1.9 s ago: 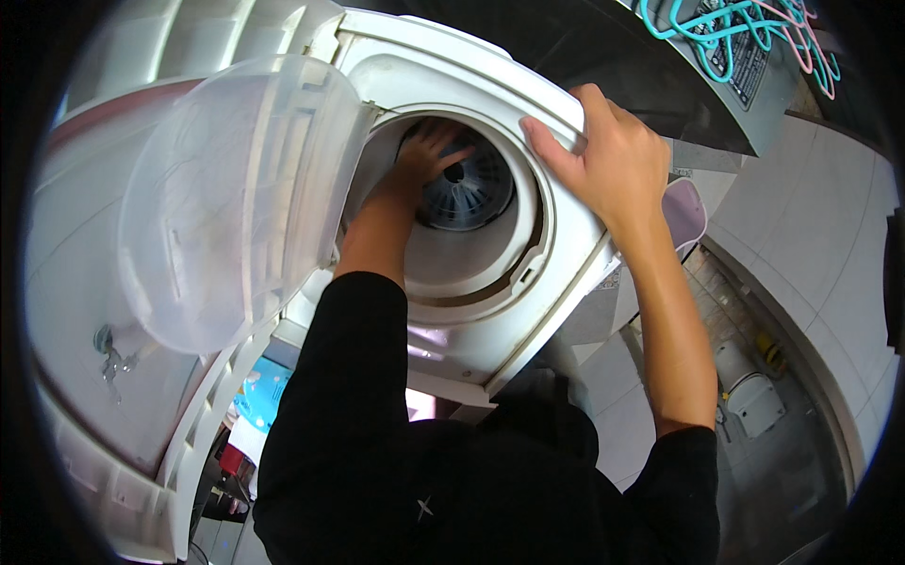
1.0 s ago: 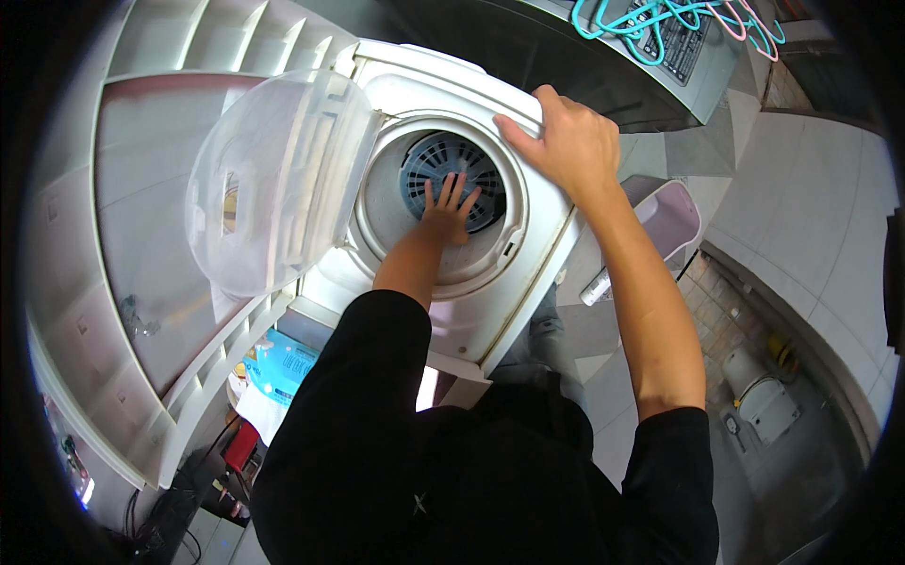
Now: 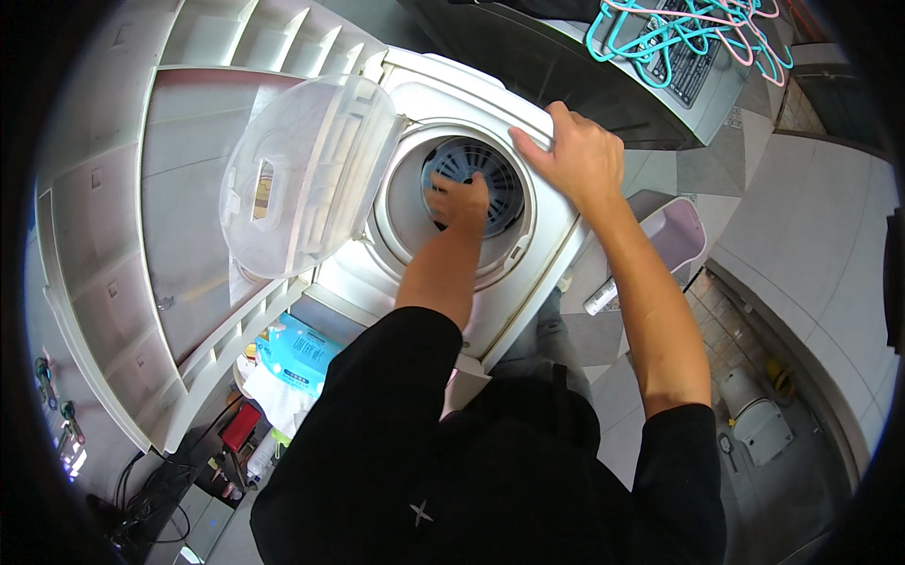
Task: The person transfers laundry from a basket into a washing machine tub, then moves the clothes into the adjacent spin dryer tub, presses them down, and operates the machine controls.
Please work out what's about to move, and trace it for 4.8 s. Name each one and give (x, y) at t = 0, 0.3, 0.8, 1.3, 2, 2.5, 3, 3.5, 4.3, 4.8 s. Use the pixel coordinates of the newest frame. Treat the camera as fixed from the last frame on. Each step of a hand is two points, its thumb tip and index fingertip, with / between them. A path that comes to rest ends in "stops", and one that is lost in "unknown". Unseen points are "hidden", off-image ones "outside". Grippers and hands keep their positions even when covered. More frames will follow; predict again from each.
pink and white spin dryer lid with window: (195, 205) (195, 205) (195, 205) (195, 205) (195, 205) (195, 205) (195, 205) (195, 205) (399, 235) (436, 205)
blue-gray slotted spin cover disc: (472, 188) (479, 189) (474, 193) (473, 199) (480, 200) (486, 202) (479, 191) (499, 228) hidden hidden
left hand: (490, 176)/(431, 175) (525, 201)/(457, 196) (521, 204)/(453, 194) (475, 205)/(447, 204) unknown
right hand: (522, 133)/(561, 129) (524, 131)/(564, 128) (520, 134)/(561, 130) (523, 136)/(563, 134) (524, 133)/(566, 135) (524, 133)/(564, 123) (535, 135)/(570, 130) (538, 128)/(564, 115) (581, 36)/(578, 48) (494, 131)/(516, 146)

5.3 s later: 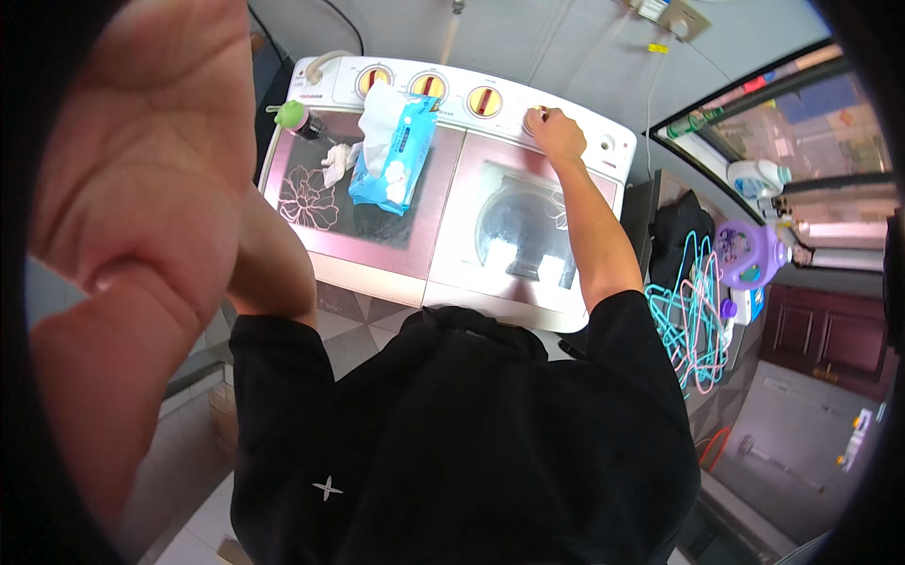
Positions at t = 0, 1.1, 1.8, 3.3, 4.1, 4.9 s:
left hand: (232, 254)/(219, 90) (251, 468)/(231, 444) outside/(274, 562) (326, 220)/(303, 208) (319, 227)/(297, 224) (322, 226)/(298, 222)
right hand: (540, 116)/(552, 128) (556, 157)/(550, 176) (612, 212)/(631, 223) (606, 210)/(613, 227) unknown

